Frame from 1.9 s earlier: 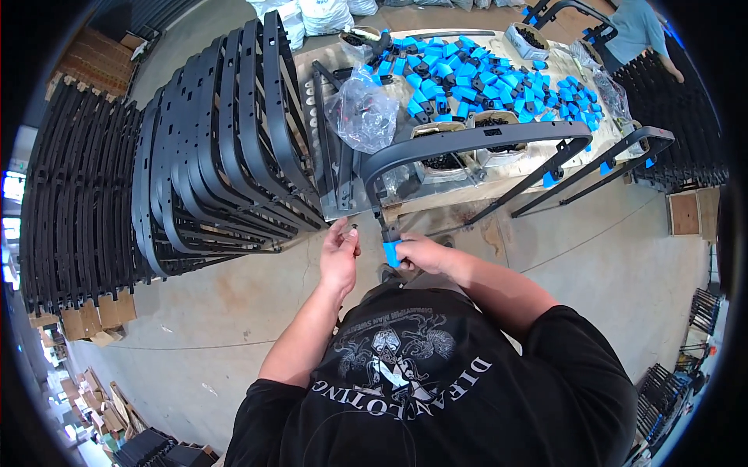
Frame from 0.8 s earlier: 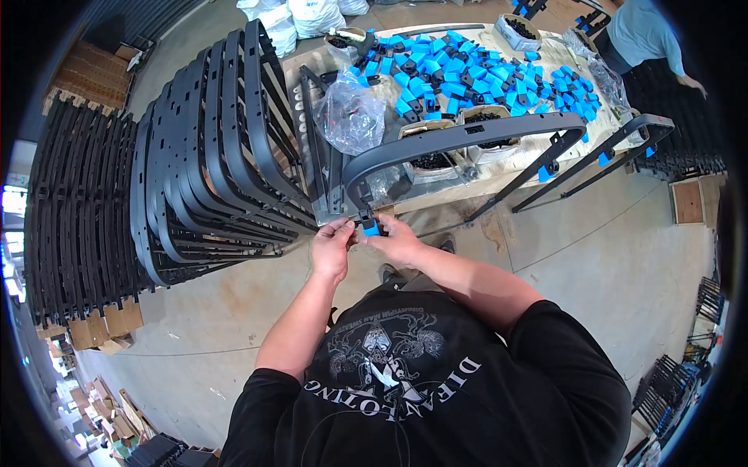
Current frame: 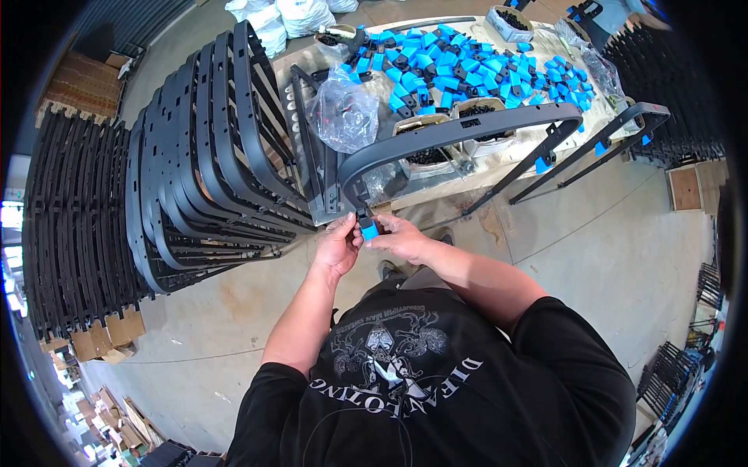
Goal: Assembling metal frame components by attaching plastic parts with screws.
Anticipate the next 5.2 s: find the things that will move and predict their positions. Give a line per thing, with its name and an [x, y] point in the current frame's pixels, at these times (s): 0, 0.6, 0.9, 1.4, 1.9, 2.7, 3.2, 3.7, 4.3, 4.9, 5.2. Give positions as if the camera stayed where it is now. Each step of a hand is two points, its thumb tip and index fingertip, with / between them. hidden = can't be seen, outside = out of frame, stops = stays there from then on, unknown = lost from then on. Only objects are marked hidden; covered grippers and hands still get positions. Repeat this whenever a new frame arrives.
left hand: [349, 215]/[352, 220] [366, 238]/[361, 225] [385, 246]/[383, 232] [369, 234]/[363, 223] [359, 214]/[353, 224] [358, 215]/[352, 225] [360, 214]/[354, 223] [359, 215]/[353, 225] [359, 216]/[353, 226] [364, 213]/[358, 223] [358, 219]/[351, 227]
right hand: [368, 245]/[367, 226] [386, 218]/[378, 221] [399, 203]/[374, 220] [382, 224]/[376, 223] [372, 213]/[373, 212] [367, 207]/[370, 213] [371, 199]/[374, 213] [370, 201]/[374, 209] [368, 202]/[373, 212] [451, 146]/[454, 136] [457, 163]/[447, 149]

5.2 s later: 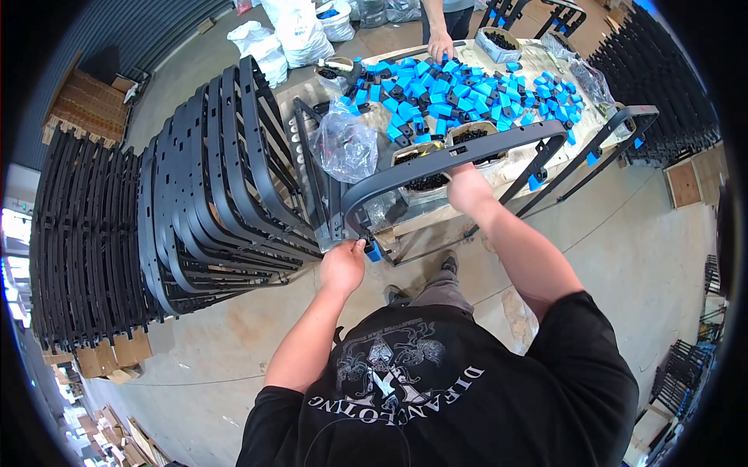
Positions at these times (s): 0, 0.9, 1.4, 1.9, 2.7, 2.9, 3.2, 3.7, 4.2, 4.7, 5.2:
silver ratchet wrench: hidden [414, 253] [425, 257] [414, 254] [384, 266] stops
left hand: [362, 243]/[356, 252] [338, 247]/[337, 245] [340, 243]/[338, 242] [345, 245]/[337, 241] [349, 240]/[346, 244] [353, 240]/[349, 246] [354, 237]/[348, 241] [352, 240]/[347, 244] [351, 240]/[347, 245] [352, 241]/[347, 246] [355, 256]/[337, 252]
right hand: [454, 186]/[444, 173] [416, 262]/[414, 263] [423, 267]/[424, 267] [411, 266]/[409, 263] [373, 264]/[382, 263] [381, 259]/[388, 255] [383, 255]/[389, 252] [375, 260]/[378, 262] [381, 270]/[391, 262] [379, 276]/[391, 260] [381, 286]/[398, 258]

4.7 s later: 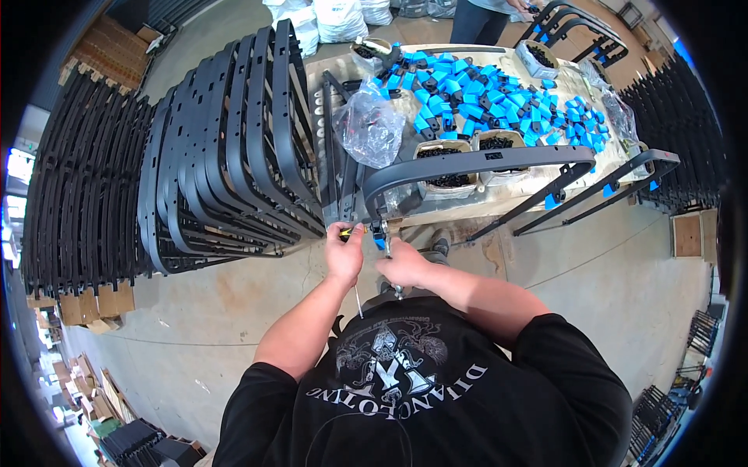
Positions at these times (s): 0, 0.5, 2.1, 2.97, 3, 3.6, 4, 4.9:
yellow and black T-handle hex key: [348, 233] [346, 234] [546, 221] [562, 192] stops
silver ratchet wrench: [392, 259] [393, 259] [510, 214] [552, 220] [553, 219] [529, 222] [537, 216] [540, 219]
left hand: [360, 227]/[354, 230] [361, 242]/[342, 235] [516, 213]/[512, 206] [561, 210]/[554, 207] [561, 210]/[555, 208] [534, 226]/[526, 222] [548, 229]/[539, 229] [547, 225]/[545, 228]
right hand: [382, 266]/[396, 251] [382, 277]/[402, 250] [543, 223]/[534, 213] [566, 184]/[556, 187] [565, 184]/[555, 188] [563, 185]/[556, 199] [561, 187]/[554, 197] [557, 192]/[558, 197]

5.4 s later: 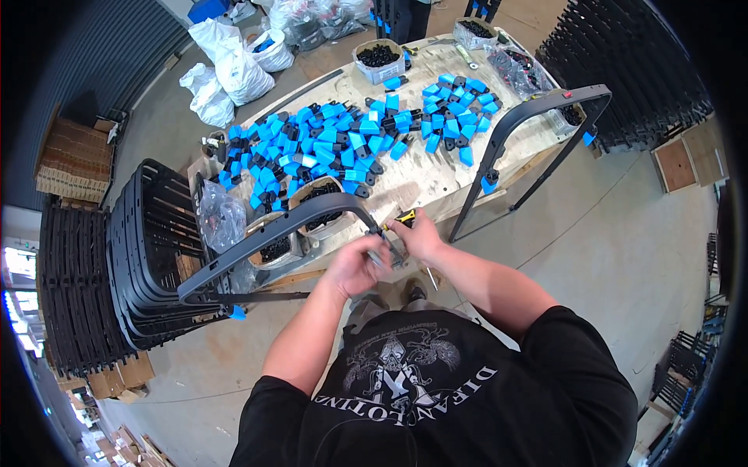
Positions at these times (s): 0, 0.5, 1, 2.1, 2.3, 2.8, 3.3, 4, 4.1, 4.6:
yellow and black T-handle hex key: [406, 218] [399, 217] [404, 217] [402, 218] [400, 217] [415, 216] [417, 212] [422, 162] stops
silver ratchet wrench: [378, 257] [380, 264] [377, 270] [380, 257] [368, 273] [356, 270] [410, 257] [413, 176] stops
left hand: [378, 247]/[387, 251] [389, 268]/[389, 270] [383, 256]/[386, 264] [391, 263]/[376, 257] [377, 265]/[373, 263] [367, 283]/[360, 271] [417, 269]/[407, 241] [310, 320]/[299, 314] [276, 321]/[264, 321] [241, 297]/[236, 302]
right hand: [390, 225]/[410, 222] [385, 226]/[406, 222] [388, 226]/[407, 220] [404, 260]/[413, 249] [406, 245]/[413, 225] [408, 222]/[411, 205] [412, 223]/[425, 201] [409, 219]/[416, 195] [396, 245]/[403, 222] [374, 231]/[390, 223]

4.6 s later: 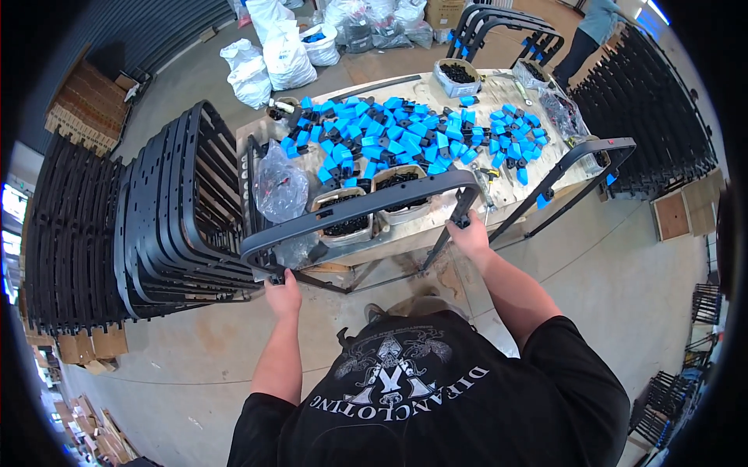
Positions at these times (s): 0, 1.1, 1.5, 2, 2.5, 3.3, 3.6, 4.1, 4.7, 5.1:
black U-shaped metal frame: [362, 203] [359, 210] [361, 220] [368, 234] [366, 224] [342, 214] stops
small red plastic insert: hidden hidden hidden hidden hidden hidden hidden [275, 191] [316, 209] [322, 211]
left hand: [289, 270]/[277, 275] [280, 272]/[285, 282] [295, 286]/[282, 281] [302, 293]/[291, 279] [301, 284]/[292, 273] [269, 195]/[272, 191] [295, 199]/[294, 194] [277, 195]/[273, 189] [315, 221]/[314, 206] [318, 226]/[316, 208]
right hand: [450, 223]/[462, 220] [463, 219]/[465, 229] [458, 241]/[466, 243] [452, 242]/[456, 225] [476, 208]/[480, 190] [339, 182]/[345, 179] [340, 186]/[344, 182] [341, 185]/[346, 181] [344, 179]/[352, 172] [343, 177]/[351, 170]

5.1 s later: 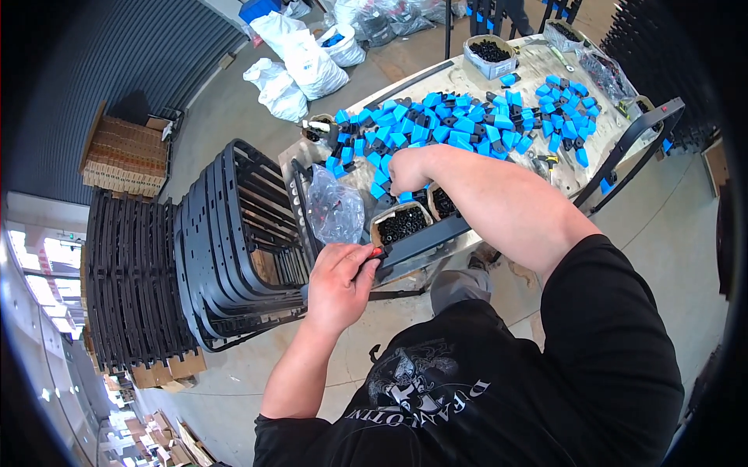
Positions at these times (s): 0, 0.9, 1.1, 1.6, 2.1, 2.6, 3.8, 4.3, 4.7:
black U-shaped metal frame: [402, 251] [404, 248] [414, 289] [432, 312] [648, 221] [680, 153] [672, 124] [672, 124] hidden
blue and black plastic foot: hidden [355, 309] [359, 325] [358, 334] [503, 303] [589, 226] [597, 198] hidden hidden
small red plastic insert: [378, 251] [384, 251] [390, 291] [380, 319] [645, 233] [684, 161] hidden hidden hidden
left hand: [376, 267]/[371, 250] [346, 285]/[326, 279] [348, 316]/[333, 312] [339, 338]/[329, 341] [581, 275]/[575, 274] [662, 190]/[656, 187] [439, 372]/[434, 371] [384, 388]/[389, 389] [247, 373]/[247, 373]
right hand: [396, 198]/[403, 187] [392, 193]/[405, 182] [389, 237]/[399, 229] [536, 288]/[539, 269] [695, 189]/[684, 205] [688, 278]/[681, 281] [602, 276]/[603, 277] [453, 292]/[460, 282] [460, 289]/[456, 281]

